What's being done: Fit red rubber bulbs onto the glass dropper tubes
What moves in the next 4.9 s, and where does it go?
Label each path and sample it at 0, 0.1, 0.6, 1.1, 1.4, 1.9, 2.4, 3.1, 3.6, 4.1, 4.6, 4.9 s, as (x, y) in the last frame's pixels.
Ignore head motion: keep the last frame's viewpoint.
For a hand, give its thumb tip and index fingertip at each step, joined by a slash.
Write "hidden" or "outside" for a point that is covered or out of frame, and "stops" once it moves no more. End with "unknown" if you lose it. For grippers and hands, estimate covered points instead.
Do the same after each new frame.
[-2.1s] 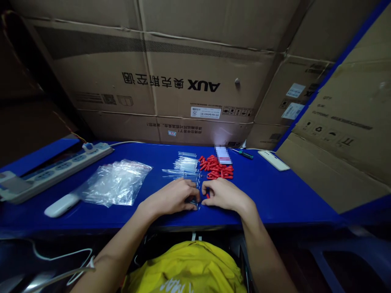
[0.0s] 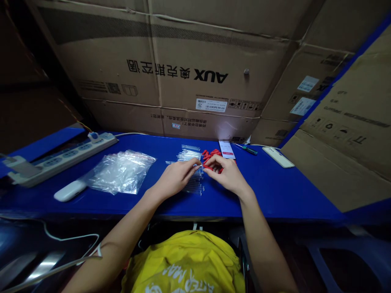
left hand: (199, 168)/(200, 168) (198, 167)/(199, 167) (199, 167)/(198, 170) (198, 168)/(199, 169) (200, 169)/(202, 170) (200, 166)/(202, 167) (199, 165)/(201, 165) (198, 166)/(202, 167) (199, 171)/(202, 173) (194, 166)/(191, 171) (195, 168)/(189, 175) (195, 168)/(189, 176)
right hand: (205, 170)/(205, 169) (204, 170)/(205, 168) (203, 169)/(204, 168) (202, 169)/(203, 168) (201, 168)/(202, 166) (203, 166)/(204, 163) (202, 166)/(205, 165) (201, 167)/(203, 166) (200, 171)/(201, 170) (207, 165)/(206, 160) (207, 167)/(206, 163) (206, 169)/(206, 165)

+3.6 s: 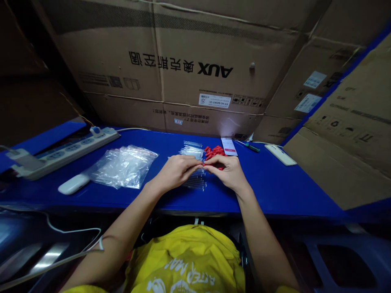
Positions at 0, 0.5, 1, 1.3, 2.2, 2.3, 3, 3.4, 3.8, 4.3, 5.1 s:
red rubber bulb: (206, 164) (212, 158) (212, 160) (212, 162) (213, 163) (212, 163) (213, 161) (220, 158) (216, 160) (215, 161) (219, 165)
glass dropper tube: (192, 165) (197, 161) (197, 161) (198, 163) (199, 165) (198, 164) (199, 162) (204, 161) (201, 163) (201, 162) (203, 166)
pile of clear plastic bags: (125, 167) (125, 167) (125, 167) (125, 167) (125, 167) (125, 167) (125, 167) (125, 167) (125, 167) (125, 167) (139, 168)
left hand: (202, 167)/(205, 169) (197, 162)/(193, 167) (198, 163)/(192, 171) (198, 164)/(191, 171) (202, 165)/(195, 173) (202, 165)/(196, 174) (207, 164)/(204, 172) (204, 164)/(201, 167) (202, 164)/(198, 170) (204, 164)/(201, 171) (156, 158)/(150, 149)
right hand: (203, 167)/(204, 166) (210, 161)/(209, 156) (210, 163)/(210, 159) (209, 164)/(209, 161) (209, 165)/(210, 163) (209, 165)/(209, 164) (208, 164)/(208, 159) (217, 163)/(216, 157) (214, 163)/(214, 159) (213, 163)/(214, 160) (216, 167)/(220, 167)

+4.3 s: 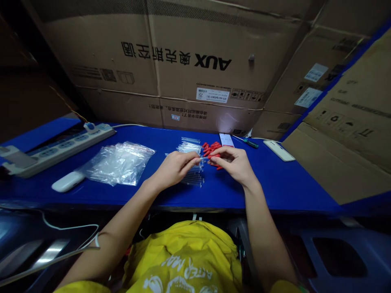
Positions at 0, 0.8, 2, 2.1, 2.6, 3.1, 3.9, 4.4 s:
red rubber bulb: (213, 157) (217, 162) (217, 160) (217, 160) (216, 161) (221, 159) (201, 188) (198, 183)
glass dropper tube: (198, 159) (201, 163) (202, 161) (202, 161) (201, 161) (206, 159) (186, 185) (184, 181)
pile of clear plastic bags: (120, 164) (135, 165) (140, 162) stops
left hand: (201, 160)/(198, 167) (153, 155)/(147, 145) (141, 138)/(129, 136) (150, 138)/(143, 133) (181, 161)/(183, 163) (182, 162)/(183, 163) (169, 161)/(180, 158) (178, 155)/(187, 153)
right hand: (210, 159)/(211, 157) (213, 164)/(217, 163) (213, 162)/(215, 161) (213, 162)/(215, 161) (212, 163)/(214, 162) (217, 161)/(219, 161) (198, 190)/(202, 191) (198, 181)/(196, 183)

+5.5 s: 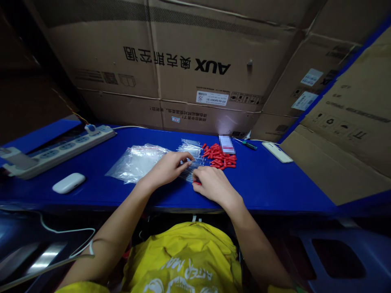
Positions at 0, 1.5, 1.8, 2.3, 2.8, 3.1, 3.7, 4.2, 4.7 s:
red rubber bulb: hidden (218, 169) (212, 165) (207, 164) (207, 161) (206, 160) (204, 158) (204, 159) (208, 158)
left hand: (191, 163)/(194, 163) (195, 165)/(196, 167) (198, 165)/(198, 168) (198, 163)/(199, 166) (198, 161)/(199, 163) (198, 160)/(200, 162) (197, 160)/(199, 161) (197, 160)/(200, 162) (198, 163)/(199, 160)
right hand: (196, 182)/(196, 184) (221, 171)/(219, 171) (212, 168)/(211, 168) (205, 165)/(203, 164) (204, 164)/(204, 162) (204, 163)/(203, 161) (202, 161)/(202, 159) (203, 160)/(201, 159) (206, 160)/(204, 158)

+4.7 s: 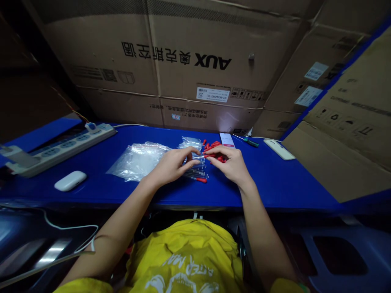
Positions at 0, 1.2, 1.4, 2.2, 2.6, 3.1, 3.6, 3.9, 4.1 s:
red rubber bulb: (208, 155) (208, 157) (210, 155) (221, 162) (227, 163) (227, 170) (231, 173) (222, 174) (212, 175)
glass dropper tube: (194, 158) (194, 158) (196, 157) (206, 163) (211, 164) (212, 171) (215, 175) (207, 176) (197, 176)
left hand: (199, 160)/(199, 157) (199, 159)/(198, 164) (199, 158)/(200, 160) (193, 173)/(193, 173) (194, 175)/(195, 176) (193, 177)/(194, 176) (194, 176)/(196, 177) (191, 174)/(193, 173) (189, 172)/(191, 171)
right hand: (207, 157)/(205, 155) (205, 160)/(202, 157) (208, 158)/(207, 154) (217, 162)/(216, 162) (220, 164)/(219, 164) (220, 172)/(221, 174) (224, 175)/(225, 178) (215, 178)/(215, 179) (206, 178)/(206, 179)

